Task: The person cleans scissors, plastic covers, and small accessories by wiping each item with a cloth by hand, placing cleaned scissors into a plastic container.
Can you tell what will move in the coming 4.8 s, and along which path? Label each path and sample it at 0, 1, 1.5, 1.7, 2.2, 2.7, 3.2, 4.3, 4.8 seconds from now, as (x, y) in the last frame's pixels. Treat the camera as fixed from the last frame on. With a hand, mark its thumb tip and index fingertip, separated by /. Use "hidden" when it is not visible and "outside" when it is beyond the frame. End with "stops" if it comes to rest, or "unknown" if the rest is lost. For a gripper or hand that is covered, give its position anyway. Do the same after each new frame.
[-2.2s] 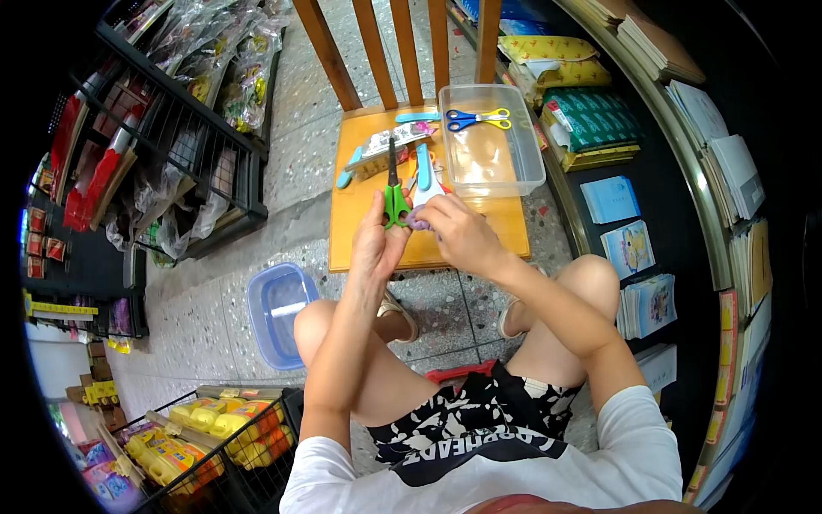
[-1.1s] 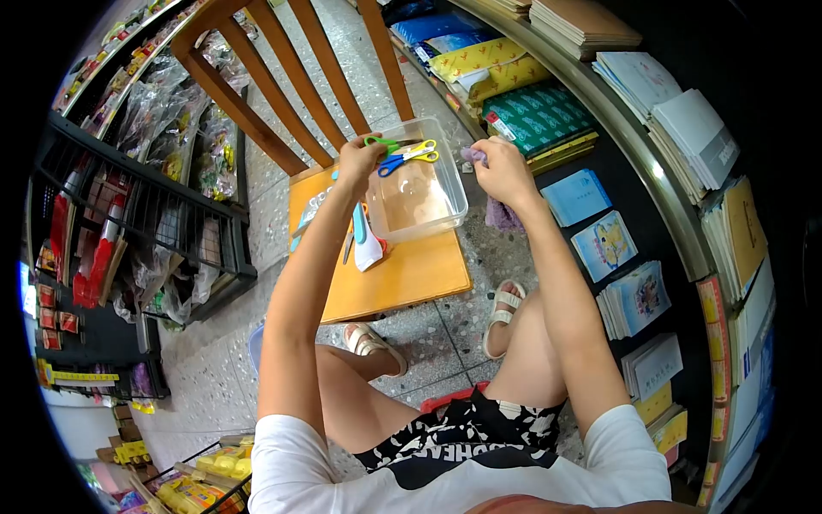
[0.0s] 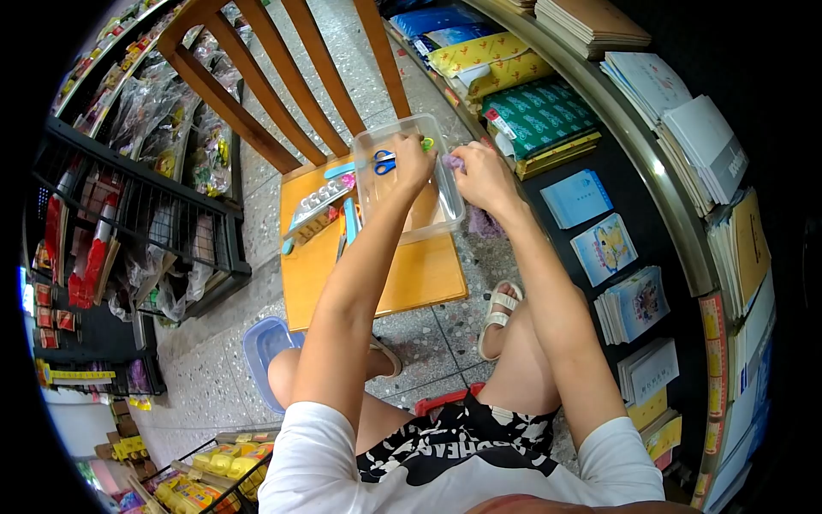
green-handled scissors: (425, 144) (407, 153) stops
yellow and orange scissors: (343, 239) (343, 239) (343, 239) (335, 230) (335, 233) (323, 257) (309, 270) hidden (326, 281)
purple cloth: (478, 208) (480, 210) (386, 276) (370, 287) (368, 291) (370, 298) (337, 279) (314, 280) (353, 280)
left hand: (433, 151)/(421, 140) (377, 180)/(372, 167) (340, 238)/(332, 236) (346, 234)/(338, 235) (340, 238)/(336, 239) (321, 262)/(317, 256) (320, 275)/(325, 267) (327, 291)/(328, 281) (328, 292)/(326, 281)
right hand: (461, 166)/(456, 158) (465, 165)/(460, 152) (386, 272)/(369, 260) (375, 291)/(361, 282) (373, 292)/(360, 288) (371, 300)/(365, 293) (344, 283)/(329, 261) (327, 298)/(303, 289) (353, 260)/(331, 244)

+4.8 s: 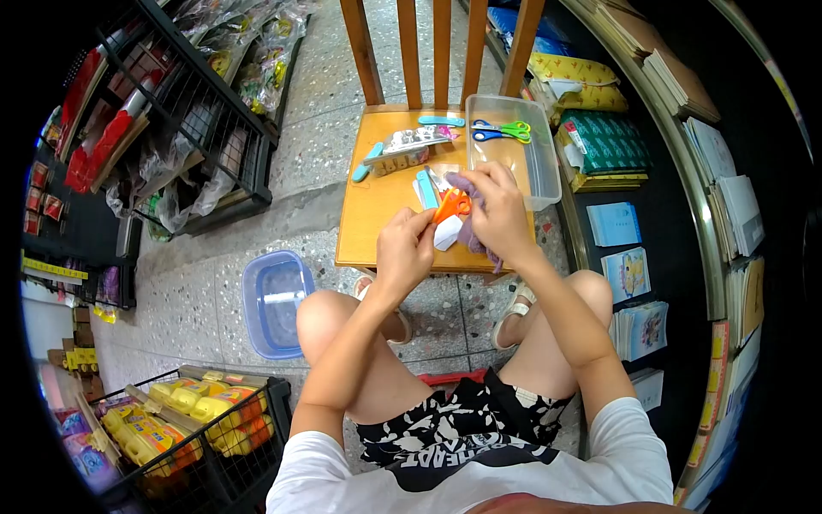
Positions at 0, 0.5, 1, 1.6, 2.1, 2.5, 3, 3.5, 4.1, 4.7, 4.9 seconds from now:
yellow and orange scissors: (444, 211) (437, 203) (440, 208) (424, 199) (433, 213) (417, 193) (426, 190) (430, 208) (441, 184) (488, 122) (501, 118)
purple cloth: (473, 218) (477, 229) (455, 200) (443, 204) (451, 194) (472, 217) (445, 245) (467, 254) (515, 230) (583, 183) (576, 181)
left hand: (431, 225)/(432, 213) (435, 219)/(438, 208) (437, 221)/(445, 213) (424, 210)/(438, 207) (435, 219)/(445, 223) (416, 202)/(429, 201) (422, 203)/(431, 193) (404, 186)/(412, 185) (412, 175)/(416, 173) (466, 120)/(466, 115) (484, 118)/(482, 112)
right hand: (478, 198)/(465, 175) (461, 193)/(456, 174) (454, 206)/(457, 169) (456, 219)/(438, 199) (453, 214)/(441, 191) (475, 187)/(469, 164) (435, 217)/(437, 208) (445, 235)/(449, 228) (495, 211)/(498, 201) (580, 144)/(582, 141) (570, 140)/(572, 138)

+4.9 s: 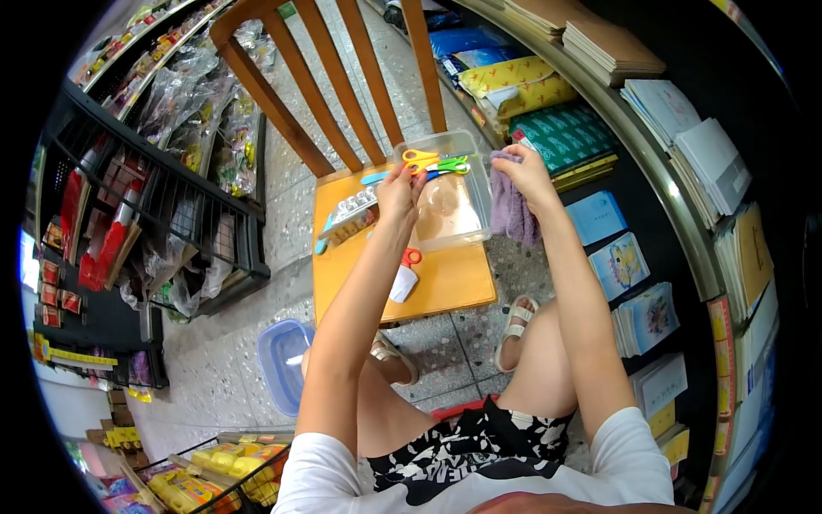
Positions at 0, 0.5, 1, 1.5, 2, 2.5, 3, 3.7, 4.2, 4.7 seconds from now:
red-handled scissors: (408, 256) (408, 256) (408, 256) (408, 256) (408, 256) (408, 256) (408, 256) (392, 248) (358, 252) (373, 256)
purple cloth: (511, 200) (503, 206) (504, 206) (504, 208) (471, 227) (450, 278) (435, 286) (435, 284) (380, 277) (365, 252)
light blue folding knife: (376, 252) (376, 252) (376, 252) (376, 252) (376, 252) (363, 254) (338, 264) (314, 280) stops
white plastic scraper: (403, 283) (403, 283) (403, 283) (403, 283) (403, 283) (397, 288) (337, 264) (329, 261) stops
left hand: (407, 168)/(406, 160) (413, 170)/(415, 160) (413, 162)/(411, 155) (416, 162)/(409, 149) (373, 236)/(379, 231) (392, 277)/(383, 266) (360, 280)/(356, 269) (393, 267)/(373, 257) (346, 271)/(346, 263) (350, 275)/(353, 261)
right hand: (493, 161)/(497, 157) (484, 163)/(492, 157) (485, 164)/(492, 159) (481, 163)/(489, 156) (454, 214)/(456, 196) (418, 298)/(408, 283) (436, 307)/(412, 292) (438, 296)/(413, 288) (399, 287)/(374, 270) (387, 254)/(366, 239)

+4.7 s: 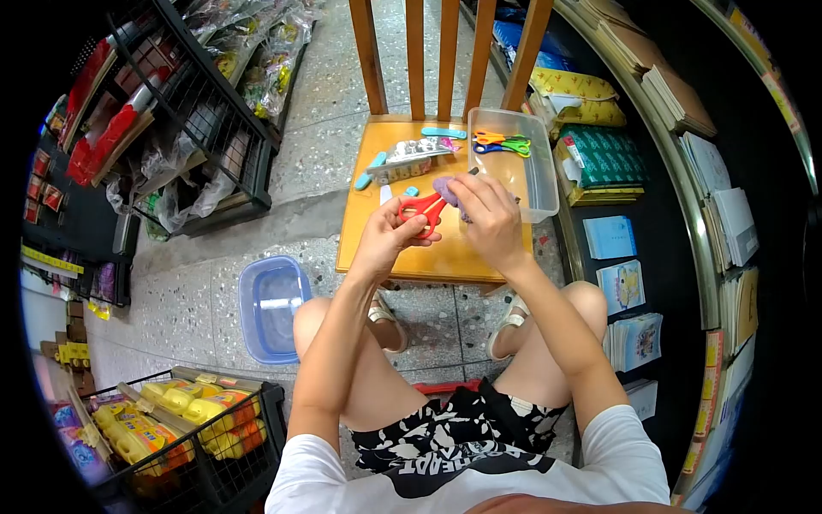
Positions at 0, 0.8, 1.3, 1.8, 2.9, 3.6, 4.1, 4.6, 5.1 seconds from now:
red-handled scissors: (433, 204) (446, 198) (453, 202) (433, 184) (449, 189) (437, 194) (452, 180) (453, 201) (450, 209)
purple cloth: (451, 194) (460, 194) (471, 204) (472, 249) (461, 205) (496, 203) (462, 206) (477, 191) (464, 197)
left hand: (422, 214)/(423, 202) (428, 207)/(443, 195) (434, 208)/(448, 193) (442, 198)/(454, 193) (447, 227)/(458, 224) (430, 209)/(439, 208) (448, 210)/(452, 205) (447, 219)/(451, 206) (449, 221)/(454, 209)
right hand: (472, 203)/(459, 181) (486, 204)/(473, 181) (486, 210)/(480, 188) (453, 218)/(450, 206) (471, 231)/(451, 215) (505, 186)/(500, 154) (466, 225)/(445, 199) (490, 192)/(477, 166) (466, 213)/(456, 189)

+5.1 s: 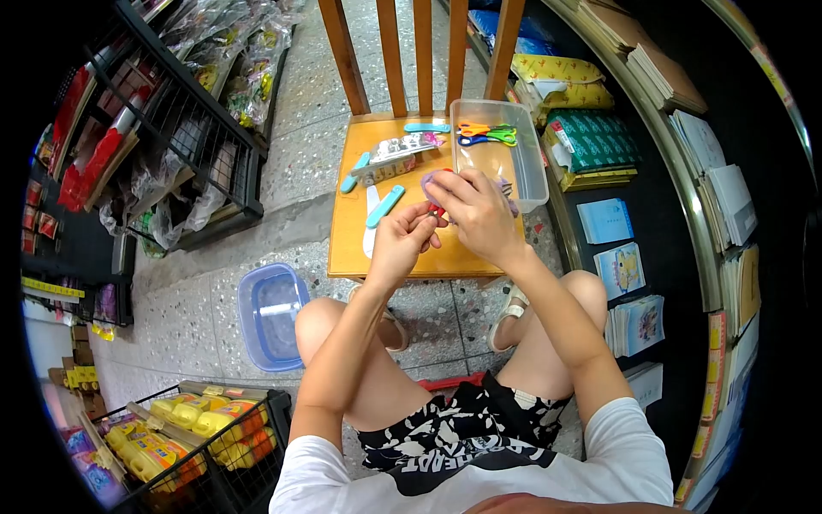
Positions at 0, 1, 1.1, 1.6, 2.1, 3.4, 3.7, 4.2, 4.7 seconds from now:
red-handled scissors: (437, 206) (410, 188) (412, 187) (479, 183) (514, 135) (508, 156) (503, 157) stops
purple cloth: (452, 191) (444, 241) (456, 250) (456, 250) (456, 250) (456, 250) (456, 250) (456, 250) (432, 238)
left hand: (434, 219)/(439, 206) (402, 205)/(405, 192) (404, 206)/(409, 193) (457, 195)/(461, 185) (470, 128)/(480, 132) (487, 137)/(492, 129) (475, 136)/(488, 139) (473, 124)/(477, 122) (375, 207)/(365, 198)
right hand: (450, 209)/(437, 186) (423, 254)/(422, 227) (433, 229)/(435, 207) (497, 175)/(491, 169) (534, 140)/(534, 134) (525, 156)/(526, 157) (523, 155)/(523, 157) (516, 148)/(523, 136) (440, 259)/(432, 236)

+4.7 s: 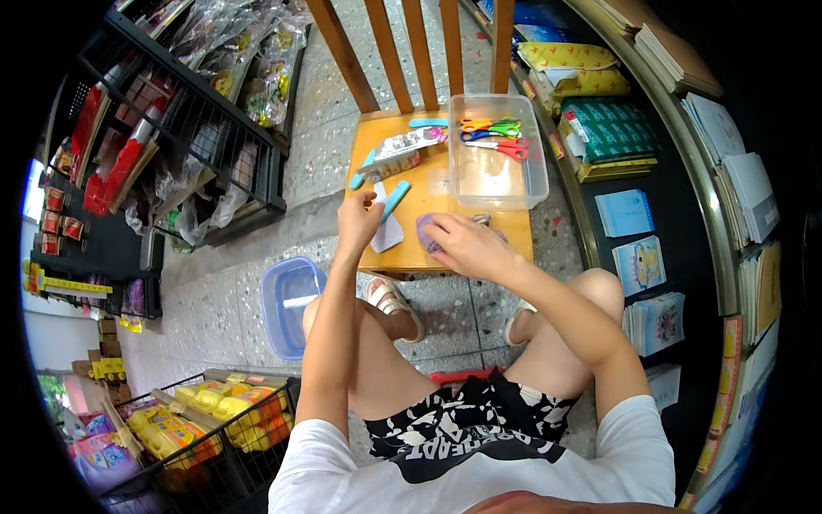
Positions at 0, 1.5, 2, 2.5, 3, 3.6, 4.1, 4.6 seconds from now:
purple cloth: (443, 231) (444, 246) (424, 203) (458, 176) (454, 184) (472, 200) (460, 199) (464, 205)
light blue folding knife: (393, 200) (379, 191) (415, 177) (427, 209) (424, 212) (434, 202) (428, 194) (431, 192)
left hand: (380, 203)/(371, 195) (383, 210)/(384, 202) (407, 222)/(409, 205) (422, 228)/(424, 222) (419, 228)/(422, 220) (424, 220)/(429, 216) (427, 217)/(428, 211) (432, 215)/(433, 212)
right hand: (439, 254)/(430, 231) (427, 244)/(426, 223) (417, 230)/(396, 214) (452, 186)/(440, 165) (452, 191)/(433, 170) (464, 165)/(453, 157) (436, 188)/(439, 173) (442, 181)/(440, 170)

